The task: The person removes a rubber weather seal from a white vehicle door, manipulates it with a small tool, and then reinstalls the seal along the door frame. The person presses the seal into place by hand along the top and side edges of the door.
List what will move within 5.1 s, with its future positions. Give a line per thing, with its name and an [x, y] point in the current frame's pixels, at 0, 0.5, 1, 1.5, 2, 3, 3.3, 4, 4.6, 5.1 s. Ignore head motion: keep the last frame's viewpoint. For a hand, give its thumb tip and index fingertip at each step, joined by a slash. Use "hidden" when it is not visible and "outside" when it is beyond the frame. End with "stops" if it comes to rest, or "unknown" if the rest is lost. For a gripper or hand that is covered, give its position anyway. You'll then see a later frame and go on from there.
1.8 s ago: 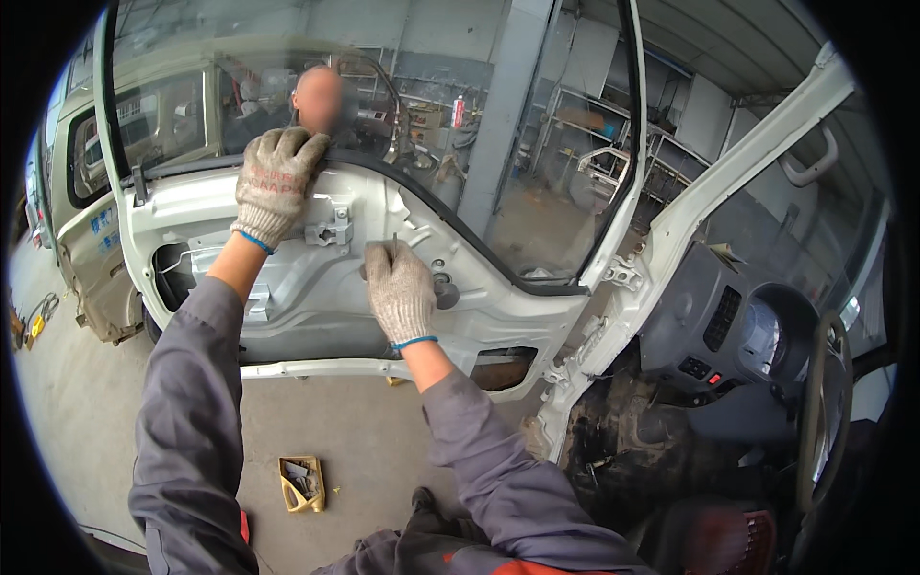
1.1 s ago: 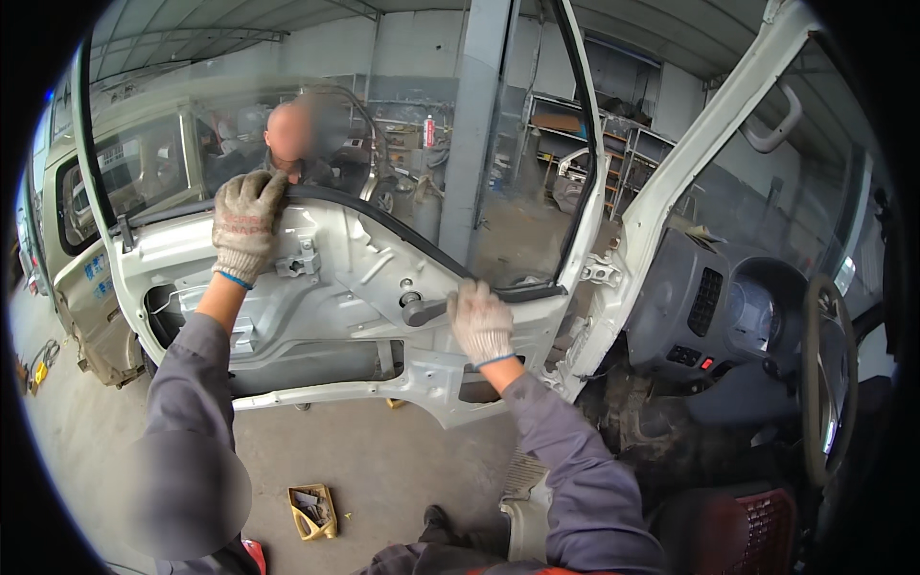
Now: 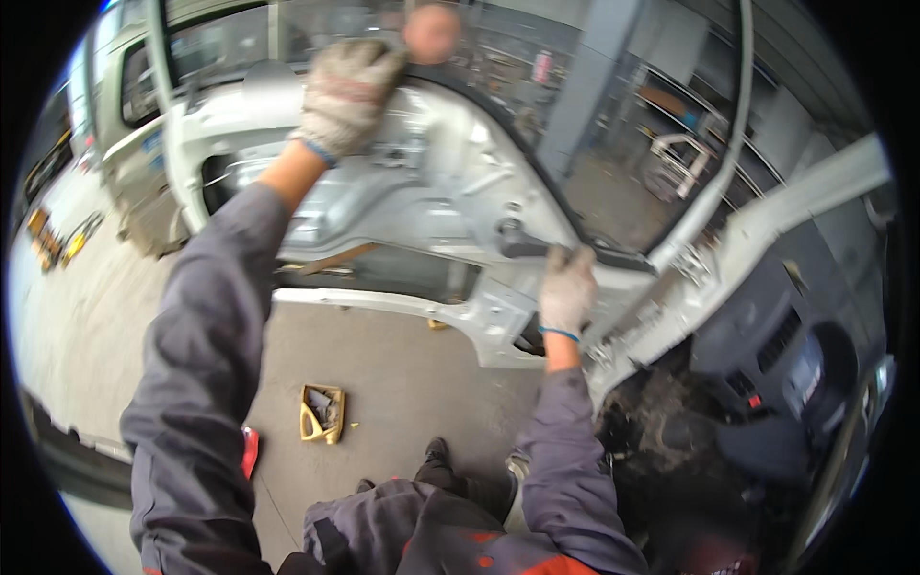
black rubber window seal strip: [438, 81] [423, 77] [436, 80] [440, 83] [453, 96] [419, 66] [457, 38] [400, 47] [352, 67] [249, 72]
gray window crank handle: [529, 247] [505, 253] [483, 248] [502, 231] [501, 232] [526, 244] [528, 247] stops
left hand: [392, 78]/[404, 51] [393, 81]/[408, 52] [395, 77]/[408, 56] [383, 77]/[396, 47] [379, 80]/[391, 51] [393, 60]/[407, 37] [430, 38]/[440, 18] [416, 50]/[420, 40] [423, 87]/[424, 80] [191, 80]/[182, 68]
right hand: [557, 247]/[571, 259] [476, 265]/[481, 287] [494, 198]/[478, 236] [561, 197]/[572, 194] [487, 215]/[496, 205] [563, 234]/[564, 239] [566, 235]/[557, 249] [598, 189]/[615, 182] [337, 45]/[343, 27] [271, 80]/[258, 49]

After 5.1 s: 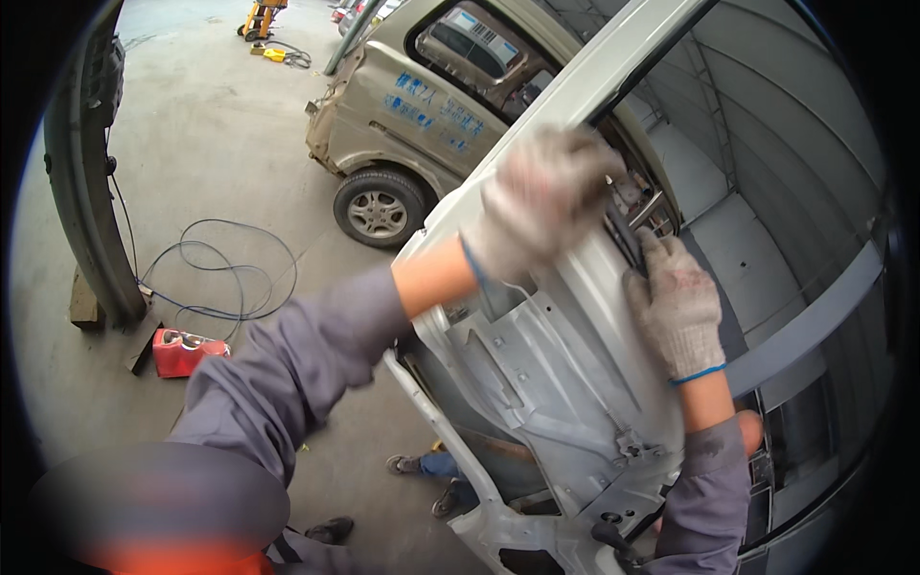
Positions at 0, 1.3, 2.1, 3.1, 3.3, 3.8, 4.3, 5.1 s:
black rubber window seal strip: [640, 262] [644, 251] [638, 267] [673, 320] [671, 316] [654, 286] [661, 283] [670, 310]
small blue-handled screwdriver: hidden hidden hidden [690, 339] [702, 356] [584, 305] [625, 261] [621, 259]
left hand: [607, 195]/[616, 172] [573, 178]/[577, 170] [570, 174]/[565, 174] [625, 249]/[621, 236] [619, 238]/[626, 236] [620, 227]/[612, 227] [625, 240]/[615, 239] [609, 229]/[625, 241]
right hand: [632, 277]/[647, 231] [630, 233]/[648, 246] [647, 288]/[657, 265] [681, 346]/[703, 341] [686, 351]/[714, 341] [577, 318]/[587, 325] [619, 272]/[627, 285] [618, 269]/[620, 285]

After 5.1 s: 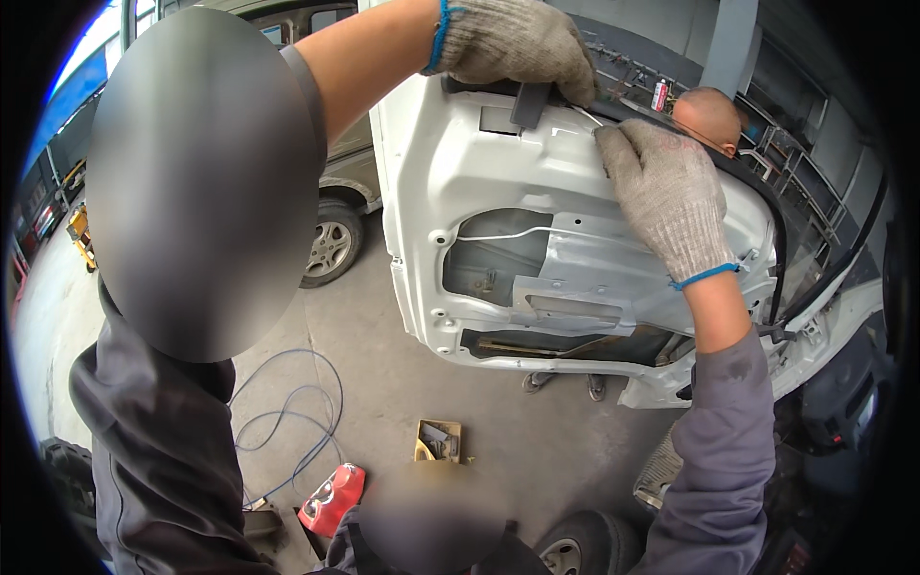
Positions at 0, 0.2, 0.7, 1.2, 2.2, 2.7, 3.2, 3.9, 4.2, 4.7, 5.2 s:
black rubber window seal strip: [690, 141] [683, 134] [682, 141] [681, 135] [648, 115] [622, 114] [649, 119] [629, 115] [640, 118] [665, 133] [657, 126]
small blue-handled screwdriver: [597, 121] [600, 117] [599, 121] [593, 113] [626, 83] [636, 80] [651, 83] [670, 87] [677, 89] [596, 134] [596, 121]
left hand: [568, 106]/[582, 98] [586, 108]/[586, 104] [533, 92]/[523, 67] [479, 84]/[460, 66] [481, 86]/[468, 66] [459, 92]/[452, 69] [453, 84]/[495, 68] [601, 126]/[580, 105] [622, 126]/[602, 101] [602, 117]/[598, 96] [605, 121]/[603, 107]
right hand: [607, 136]/[614, 144] [611, 131]/[623, 139] [607, 142]/[615, 139] [613, 143]/[604, 139] [641, 119]/[650, 93] [617, 136]/[615, 108] [652, 142]/[661, 130] [647, 144]/[662, 130] [651, 120]/[672, 98] [613, 152]/[620, 151] [604, 136]/[616, 133]

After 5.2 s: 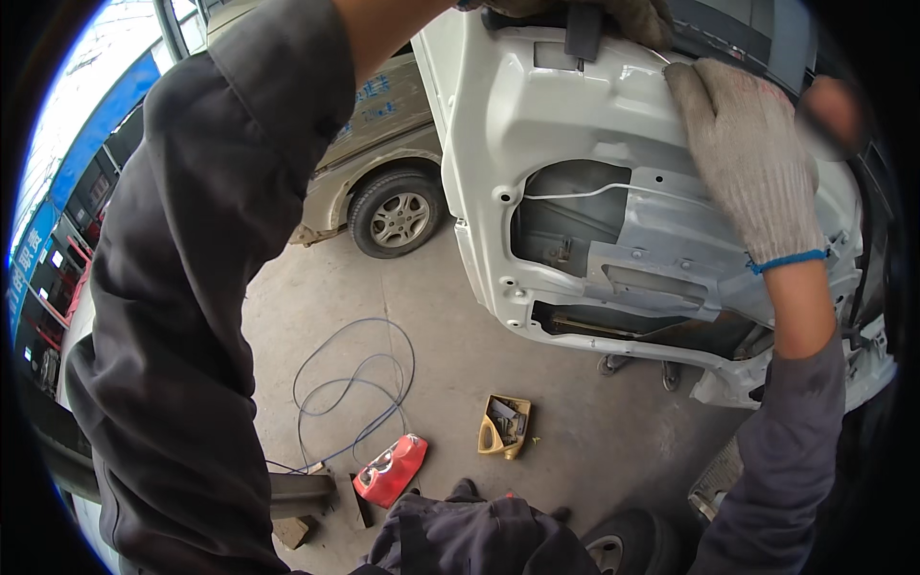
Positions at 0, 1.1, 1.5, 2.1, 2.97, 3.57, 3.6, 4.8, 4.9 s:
black rubber window seal strip: [733, 63] [740, 68] [748, 73] [783, 91] [778, 89] [804, 117] [807, 121] [779, 93] [777, 92]
small blue-handled screwdriver: [666, 60] [651, 54] [638, 59] [791, 116] [784, 110] hidden hidden hidden hidden
left hand: [674, 52]/[670, 45] [664, 45]/[666, 39] [638, 43]/[634, 34] [630, 35]/[633, 29] [684, 57]/[665, 40] [753, 115]/[723, 68] [762, 123]/[733, 74] [743, 69]/[704, 50] [731, 64]/[680, 44]
right hand: [676, 75]/[690, 77] [667, 67]/[685, 80] [678, 113]/[673, 82] [794, 133]/[796, 153] [790, 128]/[787, 125] [866, 230]/[876, 215] [865, 239]/[874, 222] [863, 214]/[865, 212] [860, 211]/[862, 209]

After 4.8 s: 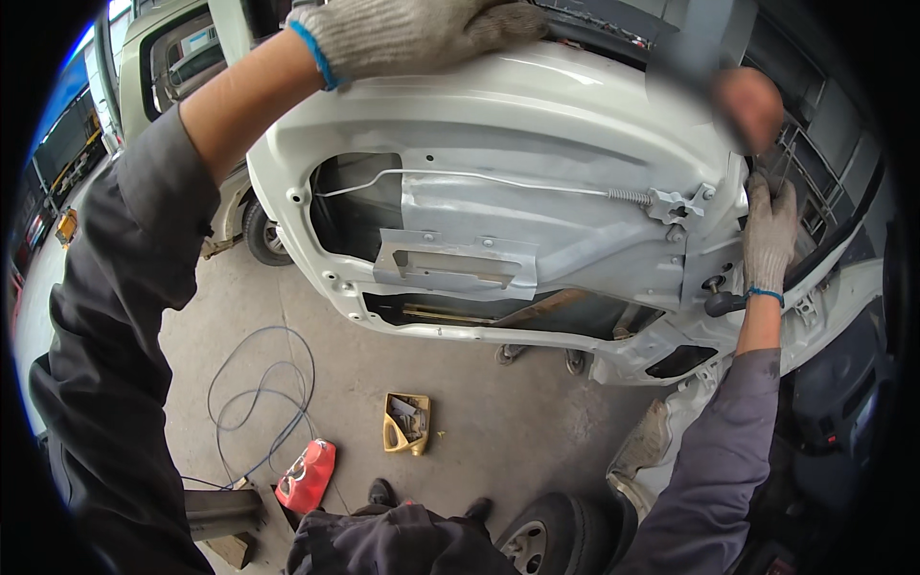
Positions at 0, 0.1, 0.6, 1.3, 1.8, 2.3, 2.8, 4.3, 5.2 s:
black rubber window seal strip: [621, 53] [618, 52] [628, 52] [624, 46] [603, 55] [568, 34] [524, 24] [741, 196] [750, 282]
small blue-handled screwdriver: hidden hidden [620, 87] [619, 67] [609, 89] [619, 16] [585, 11] hidden hidden
left hand: [529, 24]/[500, 20] [521, 24]/[472, 20] [537, 28]/[479, 22] [545, 25]/[481, 27] [512, 41]/[491, 28] outside [282, 68]/[295, 18] [745, 181]/[756, 172] [759, 242]/[755, 226]
right hand: [758, 177]/[763, 176] [753, 174]/[758, 174] [631, 119]/[632, 113] [631, 92]/[630, 85] [629, 121]/[639, 121] [592, 33]/[620, 32] [589, 38]/[605, 27] [763, 245]/[754, 224] [749, 288]/[746, 272]

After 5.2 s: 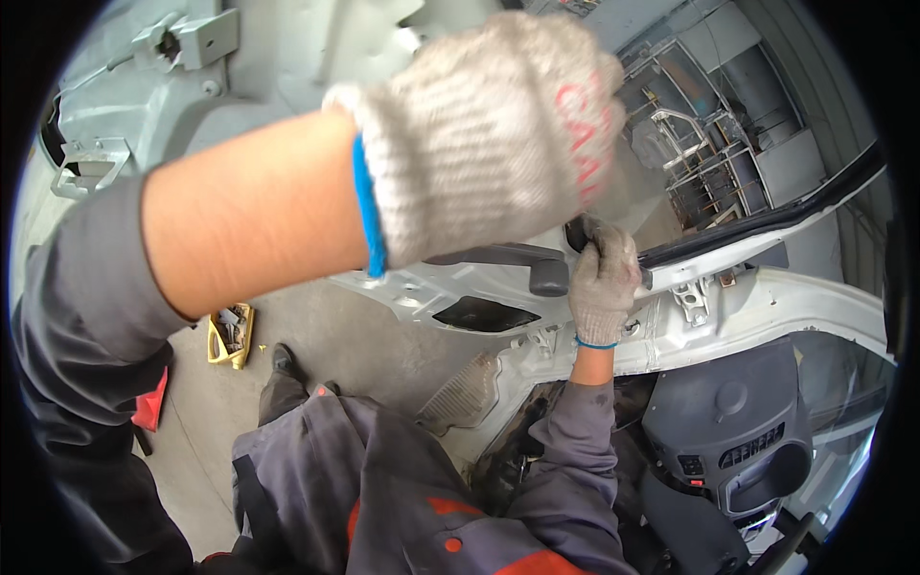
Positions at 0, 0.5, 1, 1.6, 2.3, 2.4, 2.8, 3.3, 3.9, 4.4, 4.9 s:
black rubber window seal strip: [575, 230] [539, 155] [506, 116] [611, 246] [562, 201] [551, 196] [553, 199] [558, 206] [514, 131] [472, 50] [490, 94]
small blue-handled screwdriver: hidden hidden hidden hidden hidden hidden hidden hidden hidden [684, 304] [707, 275]
left hand: [578, 144]/[574, 109] [507, 119]/[563, 104] [498, 100]/[555, 94] [600, 249]/[591, 232] [582, 197]/[574, 188] [568, 184]/[564, 175] [571, 194]/[564, 193] [565, 189]/[558, 181] [586, 225]/[590, 217] [578, 243]/[580, 229] [579, 245]/[579, 230]
right hand: [593, 242]/[590, 217] [580, 247]/[587, 220] [625, 262]/[623, 236] [621, 252]/[627, 229] [623, 248]/[629, 226] [621, 244]/[622, 222] [624, 248]/[626, 223] [630, 250]/[624, 225] [621, 249]/[622, 233] [732, 287]/[698, 270] [753, 242]/[732, 249]

